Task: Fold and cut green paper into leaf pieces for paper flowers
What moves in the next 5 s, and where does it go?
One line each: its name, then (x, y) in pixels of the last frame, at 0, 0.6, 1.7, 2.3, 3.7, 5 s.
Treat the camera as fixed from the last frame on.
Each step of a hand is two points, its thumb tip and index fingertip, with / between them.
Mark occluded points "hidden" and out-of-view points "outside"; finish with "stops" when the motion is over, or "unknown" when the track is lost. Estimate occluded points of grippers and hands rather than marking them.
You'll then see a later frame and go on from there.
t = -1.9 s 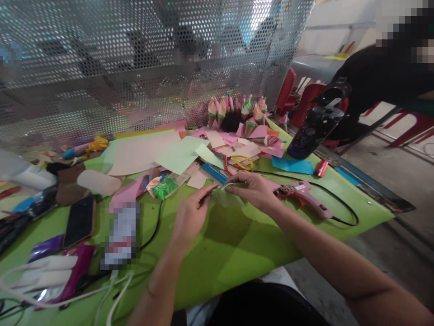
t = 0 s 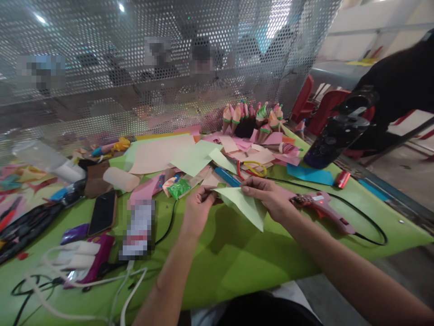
folded light green paper: (243, 202) (239, 201) (239, 203) (242, 203) (244, 189) (241, 186)
left hand: (221, 192)/(219, 190) (221, 191)/(222, 192) (225, 194)/(226, 189) (230, 200)/(231, 206) (230, 192)/(235, 192) (230, 193)/(235, 191)
right hand: (240, 190)/(243, 190) (237, 194)/(241, 193) (236, 196)/(238, 198) (237, 192)/(237, 194) (237, 199)/(235, 196) (233, 196)/(230, 190)

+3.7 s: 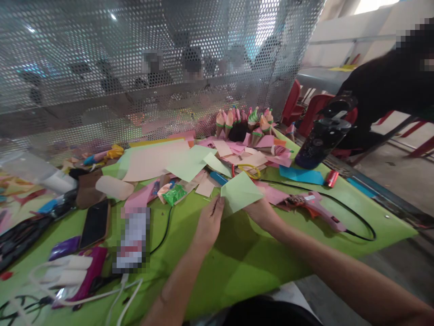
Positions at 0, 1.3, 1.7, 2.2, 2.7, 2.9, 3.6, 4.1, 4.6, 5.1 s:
folded light green paper: (239, 193) (236, 190) (233, 188) (229, 184) (230, 184) (230, 184) (230, 188) (232, 200) (235, 200) (236, 199)
left hand: (225, 196)/(230, 196) (226, 197)/(230, 195) (223, 195)/(224, 190) (223, 196)/(223, 187) (228, 197)/(227, 190) (228, 198)/(228, 191) (226, 201)/(229, 200) (227, 212)/(233, 215) (227, 203)/(226, 216) (222, 200)/(226, 205)
right hand: (232, 203)/(230, 200) (228, 200)/(226, 194) (230, 201)/(225, 195) (229, 203)/(223, 195) (227, 199)/(223, 197) (228, 199)/(223, 197) (237, 186)/(242, 168) (230, 198)/(230, 199) (236, 192)/(237, 193) (238, 188)/(240, 191)

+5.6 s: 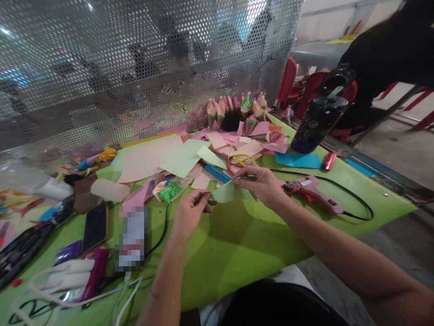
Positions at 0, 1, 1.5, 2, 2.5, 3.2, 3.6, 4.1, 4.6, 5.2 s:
folded light green paper: (229, 192) (229, 198) (227, 202) (226, 193) (226, 197) (233, 203) (232, 204) (225, 200) stops
left hand: (211, 195)/(214, 196) (217, 196)/(221, 197) (219, 196)/(220, 201) (208, 189)/(212, 195) (213, 191)/(216, 196) (221, 194)/(226, 195) (222, 194)/(227, 195) (213, 190)/(215, 186) stops
right hand: (232, 181)/(233, 181) (226, 187)/(227, 189) (224, 193)/(225, 194) (238, 173)/(229, 168) (229, 192)/(224, 185) (225, 194)/(221, 190) (226, 195)/(219, 191) (224, 199)/(215, 188) (228, 202)/(211, 191) (223, 199)/(212, 189)

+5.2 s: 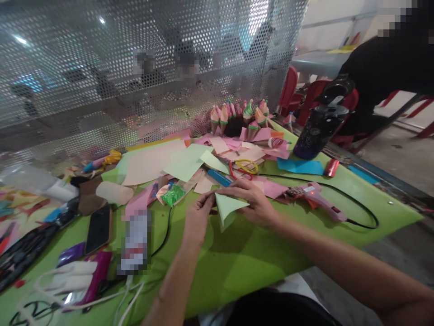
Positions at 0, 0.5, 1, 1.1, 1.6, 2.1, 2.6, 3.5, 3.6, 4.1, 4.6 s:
folded light green paper: (228, 207) (235, 206) (233, 205) (234, 205) (229, 203) (232, 204) (232, 200) (236, 207) (235, 206) (235, 205) (236, 202)
left hand: (218, 194)/(219, 191) (225, 198)/(226, 194) (225, 197)/(225, 195) (225, 197)/(224, 195) (221, 195)/(220, 191) (222, 196)/(221, 189) (221, 196)/(218, 195) (224, 203)/(222, 201) (223, 203)/(222, 201) (221, 204)/(225, 203) (223, 204)/(225, 203)
right hand: (227, 203)/(216, 193) (231, 197)/(221, 193) (226, 205)/(218, 194) (226, 205)/(218, 194) (228, 198)/(219, 193) (228, 200)/(221, 193) (233, 189)/(233, 165) (241, 186)/(238, 180) (241, 181)/(237, 176) (231, 186)/(235, 186) (238, 174)/(234, 177)

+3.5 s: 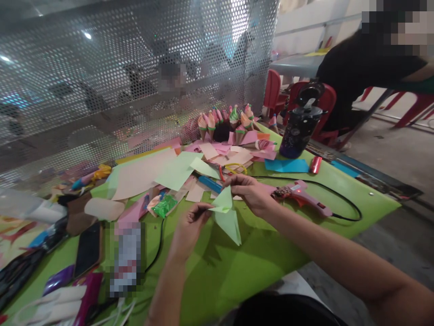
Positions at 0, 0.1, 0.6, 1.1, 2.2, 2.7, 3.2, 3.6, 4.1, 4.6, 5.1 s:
left hand: (213, 211)/(213, 209) (212, 211)/(212, 209) (211, 211)/(215, 211) (213, 211)/(216, 210) (210, 210)/(213, 209) (213, 212)/(219, 210) (215, 213)/(218, 211) (214, 213)/(216, 213) (214, 209)/(214, 209) (210, 206)/(208, 200) (211, 207)/(211, 199)
right hand: (229, 192)/(226, 187) (228, 187)/(225, 182) (219, 193)/(224, 192) (225, 181)/(223, 183) (225, 181)/(222, 187) (215, 202)/(219, 196) (216, 198)/(221, 190) (225, 182)/(226, 179) (219, 195)/(227, 197) (218, 194)/(222, 199) (216, 201)/(219, 195)

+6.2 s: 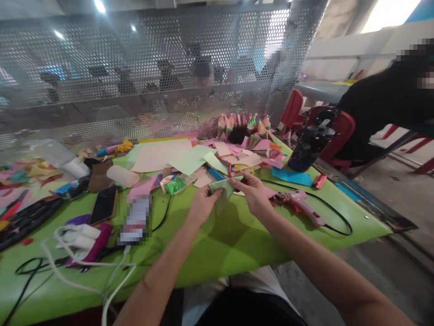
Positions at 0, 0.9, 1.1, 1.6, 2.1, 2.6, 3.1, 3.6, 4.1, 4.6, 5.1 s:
folded light green paper: (224, 190) (222, 195) (221, 199) (216, 190) (215, 191) (217, 192) (220, 196) (223, 202) (225, 207) (227, 204) (225, 200)
left hand: (226, 189)/(226, 190) (221, 201)/(221, 200) (216, 203)/(218, 201) (217, 188)/(217, 188) (216, 187)/(219, 189) (219, 190)/(221, 189) (221, 194)/(223, 196) (223, 201)/(227, 203) (225, 204)/(229, 203) (225, 203)/(227, 203) (225, 200)/(224, 201)
right hand: (230, 181)/(233, 182) (223, 189)/(225, 192) (223, 191)/(225, 192) (222, 191)/(229, 191) (224, 188)/(228, 191) (223, 191)/(226, 191) (222, 192)/(227, 193) (223, 192)/(228, 193) (222, 192)/(225, 191) (226, 184)/(228, 188) (224, 188)/(229, 191)

